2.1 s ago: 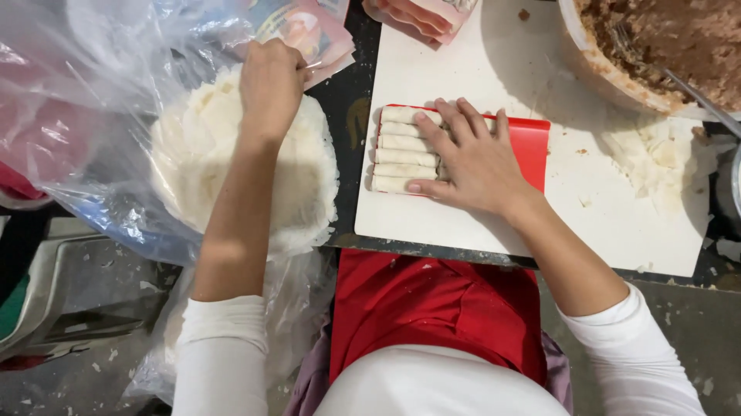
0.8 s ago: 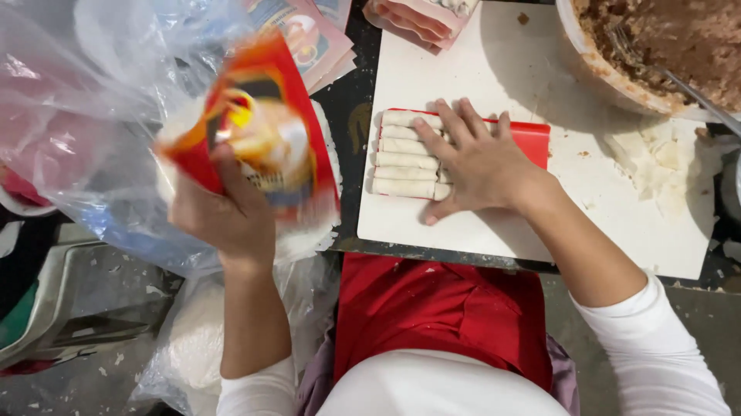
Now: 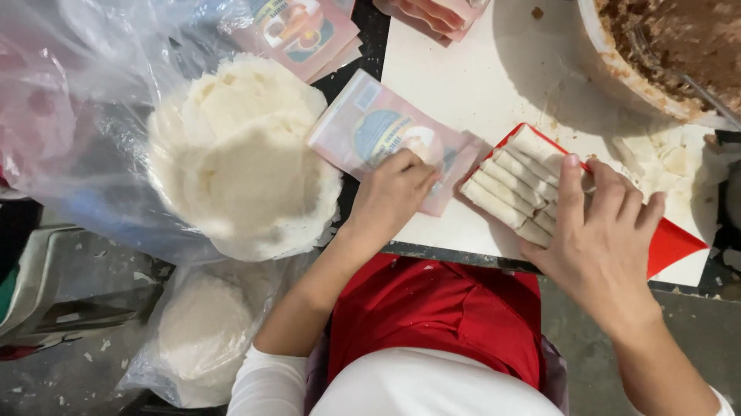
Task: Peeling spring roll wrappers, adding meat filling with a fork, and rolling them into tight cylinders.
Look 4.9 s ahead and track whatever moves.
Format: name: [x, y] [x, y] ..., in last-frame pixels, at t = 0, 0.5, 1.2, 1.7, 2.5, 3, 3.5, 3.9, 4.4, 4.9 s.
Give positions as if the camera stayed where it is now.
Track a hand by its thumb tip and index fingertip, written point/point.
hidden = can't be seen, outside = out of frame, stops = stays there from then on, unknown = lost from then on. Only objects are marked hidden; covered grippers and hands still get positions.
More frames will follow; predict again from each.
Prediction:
red plastic tray: [579, 210] [606, 212] [586, 228] [533, 244] [470, 202] [479, 185] [586, 163] [555, 123] [557, 125] [573, 124]
printed plastic packaging bag: [394, 141] [421, 172] [424, 186] [422, 174] [381, 122] [462, 137] [525, 142] [500, 169] [481, 172] [516, 167]
bunch of spring rolls: [538, 194] [561, 187] [541, 204] [494, 226] [442, 182] [463, 140] [521, 139] [500, 156] [473, 165] [519, 157]
left hand: [436, 176]/[434, 169] [452, 184]/[449, 178] [461, 177]/[462, 174] [471, 176]/[481, 165] [347, 179]/[413, 128] [414, 185]/[474, 164] [491, 193]/[478, 137] [494, 184]/[478, 147] [481, 168]/[469, 143] [491, 160]/[536, 140]
right hand: [519, 236]/[572, 157] [540, 211]/[623, 159] [515, 236]/[585, 179] [482, 275]/[513, 192] [425, 275]/[479, 155] [527, 211]/[535, 202] [590, 202]/[592, 182] [503, 207]/[542, 138] [481, 152]/[465, 148] [542, 152]/[549, 173]

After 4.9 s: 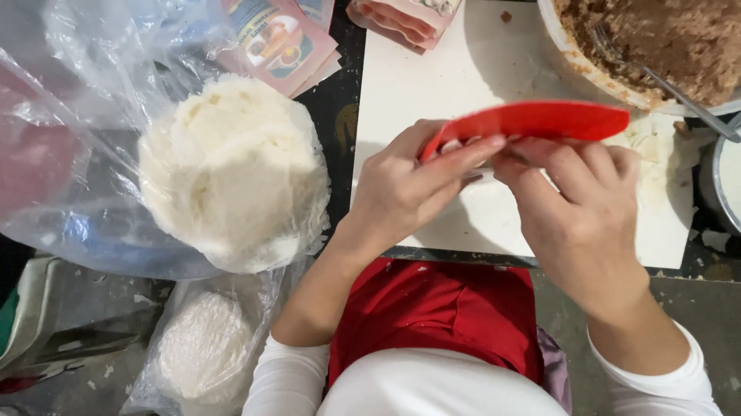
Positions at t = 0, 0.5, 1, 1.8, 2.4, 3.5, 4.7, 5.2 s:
red plastic tray: [521, 122] [496, 123] [610, 76] [425, 83] stops
printed plastic packaging bag: [480, 165] [496, 159] [435, 14] hidden hidden hidden hidden hidden
bunch of spring rolls: [477, 156] [492, 156] [437, 14] hidden hidden hidden hidden hidden
thin spring roll wrapper: hidden hidden hidden hidden [326, 218] [435, 214] [441, 240] [495, 198]
thin spring roll wrapper: hidden hidden hidden hidden [321, 225] [433, 214] [431, 260] [259, 161]
left hand: [460, 160]/[493, 139] [479, 173]/[482, 154] [452, 11]/[457, 25] [399, 118]/[381, 95] [308, 269]/[349, 227] [408, 268]/[384, 220] [426, 247]/[416, 217] [235, 169]/[199, 152]
right hand: [502, 149]/[510, 169] [513, 106]/[556, 82] outside/[716, 132] [431, 135]/[429, 108] [376, 220]/[377, 220] [426, 248]/[426, 249] [437, 264]/[452, 227] [531, 186]/[531, 185]

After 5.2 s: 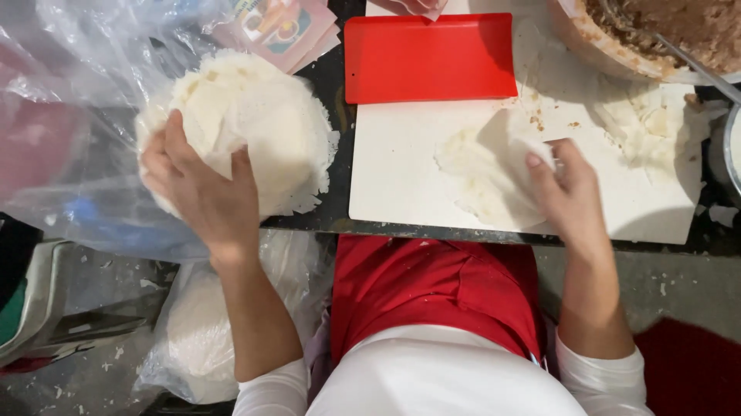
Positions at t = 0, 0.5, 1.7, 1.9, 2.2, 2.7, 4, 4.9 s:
thin spring roll wrapper: [498, 171] [474, 179] [447, 197] stops
left hand: [232, 138]/[194, 120] [429, 151]/[420, 131] [427, 219]/[446, 224] [425, 220]/[443, 226] [433, 222]/[437, 228] [437, 220]/[432, 226] [421, 220]/[431, 223] [418, 208]/[434, 211]
right hand: [535, 158]/[536, 157] [576, 148]/[610, 120] [575, 182]/[631, 140] [469, 203]/[466, 144] [448, 200]/[441, 147] [417, 193]/[402, 146] [506, 56]/[491, 53] [584, 116]/[584, 113]

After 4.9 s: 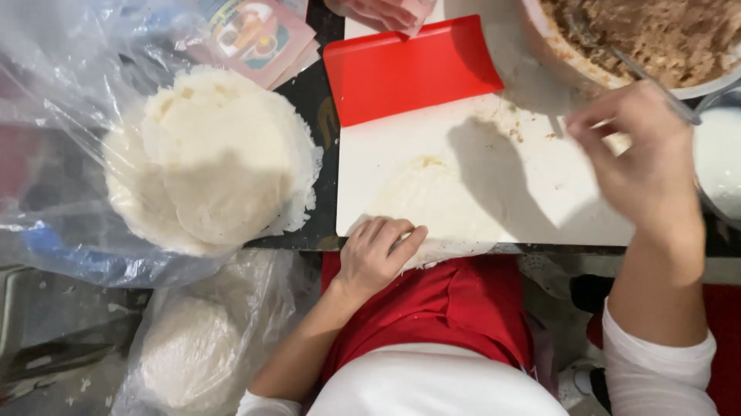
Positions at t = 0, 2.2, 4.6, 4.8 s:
metal fork: [643, 76] [650, 107] [679, 63] [648, 78]
portion of meat filling: hidden [584, 95] [435, 228] [435, 228]
left hand: [409, 222]/[425, 226] [418, 220]/[431, 230] [396, 229]/[419, 212] [405, 225]/[426, 220]
right hand: [566, 130]/[566, 128] [666, 151]/[634, 138] [662, 89]/[657, 66] [619, 103]/[592, 103]

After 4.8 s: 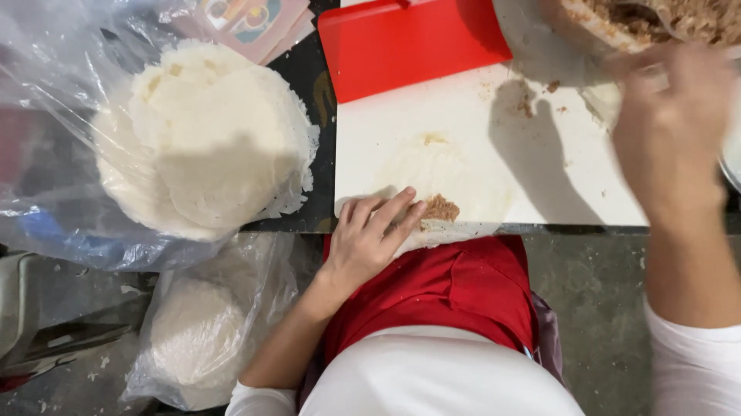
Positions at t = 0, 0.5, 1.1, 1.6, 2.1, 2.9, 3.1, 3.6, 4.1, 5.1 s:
thin spring roll wrapper: [442, 191] [438, 189] [441, 171] [432, 182] [434, 176] [433, 173] [434, 173] [436, 170] [437, 154] [366, 79]
left hand: [404, 205]/[424, 199] [416, 225]/[411, 230] [427, 157]/[418, 142] [422, 216]/[419, 208] [402, 211]/[403, 196] [431, 210]/[427, 173] [431, 197]/[429, 187] [424, 181]/[415, 177] [407, 153]/[417, 145] [351, 98]/[333, 81]
right hand: [637, 68]/[606, 69] [516, 127]/[512, 129] [555, 121]/[551, 129] [446, 217]/[449, 204] [422, 211]/[410, 204] [453, 215]/[445, 196] [452, 201]/[449, 193] [459, 182]/[453, 173] [469, 156]/[455, 147] [387, 73]/[384, 72]

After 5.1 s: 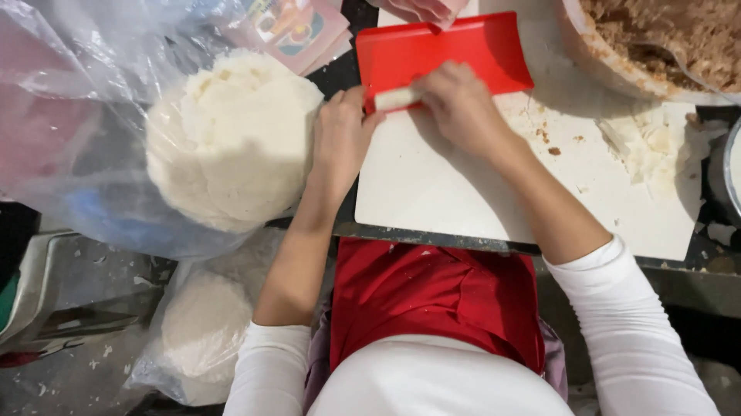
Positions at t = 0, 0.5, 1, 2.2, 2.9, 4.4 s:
thin spring roll wrapper: [399, 98] [390, 66] stops
thin spring roll wrapper: [255, 136] [259, 134] [360, 185] [473, 194] stops
metal fork: [692, 76] [692, 76] [692, 76] [692, 76] [692, 76] [730, 79]
left hand: [382, 115]/[367, 99] [250, 100]/[206, 78] [344, 150]/[310, 107] [470, 249]/[472, 241] [461, 235]/[465, 239] [449, 216]/[461, 230]
right hand: [419, 95]/[416, 94] [549, 153]/[540, 137] [648, 159]/[640, 126] [737, 204]/[737, 175] [460, 218]/[445, 162] outside/[733, 76]

